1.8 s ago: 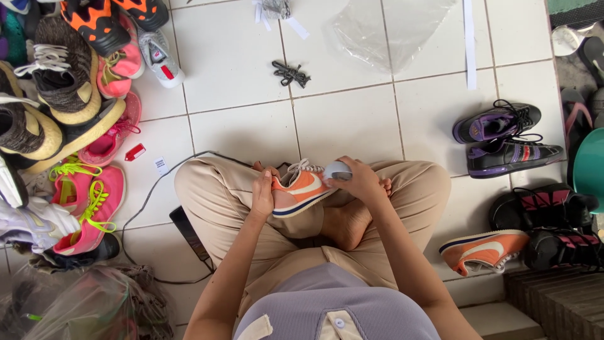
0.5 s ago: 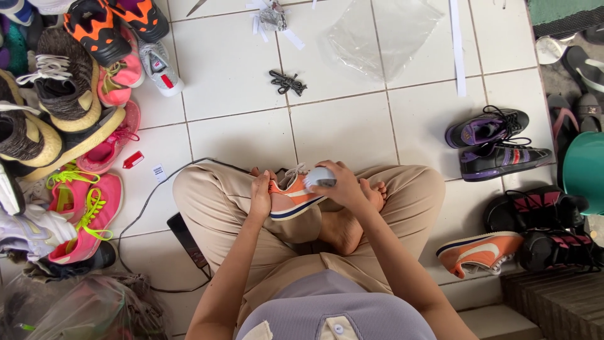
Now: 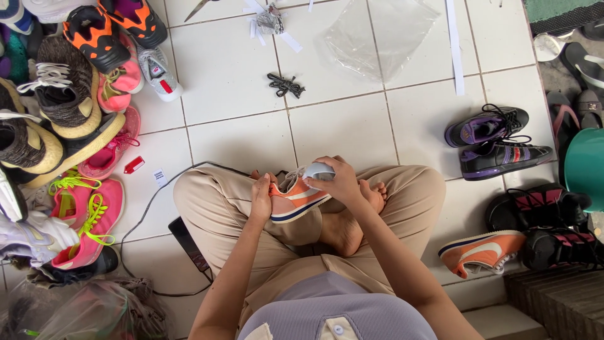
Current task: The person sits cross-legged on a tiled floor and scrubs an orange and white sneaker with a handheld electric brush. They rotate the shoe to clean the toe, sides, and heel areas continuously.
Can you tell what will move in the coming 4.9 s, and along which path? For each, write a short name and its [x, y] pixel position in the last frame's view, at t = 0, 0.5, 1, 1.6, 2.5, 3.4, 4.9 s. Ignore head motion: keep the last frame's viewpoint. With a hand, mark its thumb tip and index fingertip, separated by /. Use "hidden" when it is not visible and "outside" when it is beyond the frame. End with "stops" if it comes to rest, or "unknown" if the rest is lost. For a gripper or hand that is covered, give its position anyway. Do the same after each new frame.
pale blue handheld brush: [318, 172] [308, 185] [301, 193] [338, 170] [332, 169] [332, 175] [300, 196]
right hand: [306, 183]/[313, 164] [298, 196]/[302, 174] [288, 209]/[290, 182] [326, 176]/[334, 161] [319, 179]/[327, 163] [319, 185]/[329, 169] [290, 206]/[293, 183]

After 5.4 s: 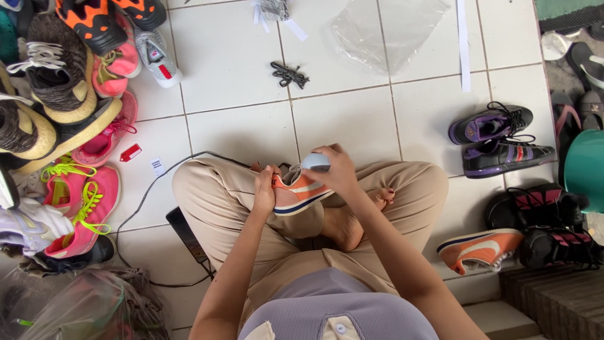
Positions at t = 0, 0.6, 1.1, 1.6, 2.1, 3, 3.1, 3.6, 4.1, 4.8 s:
pale blue handheld brush: [315, 163] [334, 165] [303, 194] [336, 164] [315, 182] [324, 179] [334, 170] [295, 204] [338, 171] [325, 169]
right hand: [305, 174]/[313, 153] [322, 173]/[331, 157] [293, 205]/[296, 181] [325, 174]/[334, 156] [305, 194]/[312, 173] [313, 189]/[321, 170] [322, 180]/[332, 164] [286, 220]/[286, 189] [327, 183]/[334, 164] [313, 181]/[323, 161]

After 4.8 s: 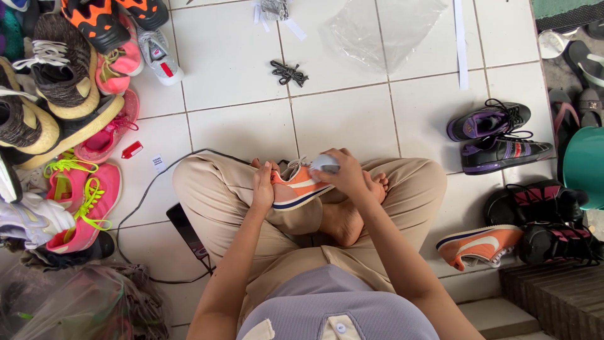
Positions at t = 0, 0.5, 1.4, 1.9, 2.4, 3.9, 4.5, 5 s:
orange and white sneaker: [300, 186] [299, 184] [301, 181] [300, 185] [301, 197] [297, 210] [297, 203] [300, 197]
pale blue handheld brush: [324, 164] [291, 182] [292, 185] [325, 170] [335, 189] [311, 210] [313, 206] [307, 207]
left hand: [267, 161]/[278, 178] [266, 162]/[278, 177] [265, 161]/[277, 174] [271, 160]/[278, 178] [276, 179]/[278, 194] [279, 200]/[277, 210] [281, 214]/[264, 211] [297, 227]/[277, 213]
right hand: [312, 175]/[322, 157] [282, 197]/[282, 171] [279, 197]/[282, 170] [313, 180]/[321, 159] [322, 195]/[331, 173] [297, 223]/[303, 199] [302, 215]/[308, 194] [297, 221]/[300, 195]

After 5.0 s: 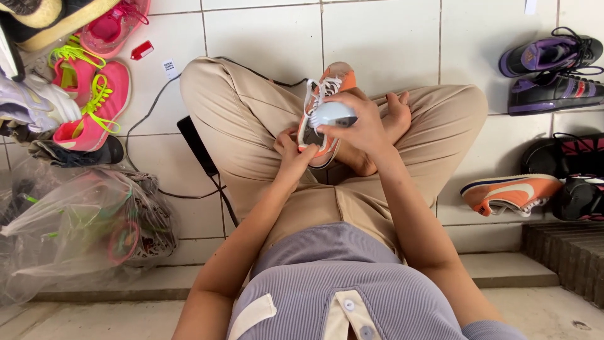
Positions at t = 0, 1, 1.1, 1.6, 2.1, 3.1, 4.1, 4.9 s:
orange and white sneaker: [323, 113] [324, 124] [324, 123] [323, 126] [343, 114] [402, 102] [318, 108] [285, 116]
pale blue handheld brush: [333, 115] [337, 133] [338, 135] [340, 134] [379, 120] [443, 139] [334, 156] [311, 94]
left hand: [317, 145]/[296, 131] [306, 147]/[299, 125] [308, 147]/[300, 124] [300, 155]/[296, 132] [314, 156]/[312, 120] [346, 170]/[346, 107] [261, 172]/[260, 110] [290, 138]/[257, 72]
right hand: [319, 132]/[327, 99] [321, 145]/[330, 117] [322, 144]/[332, 117] [325, 146]/[336, 116] [357, 131]/[376, 100] [412, 146]/[459, 117] [306, 165]/[344, 128] [296, 108]/[303, 77]

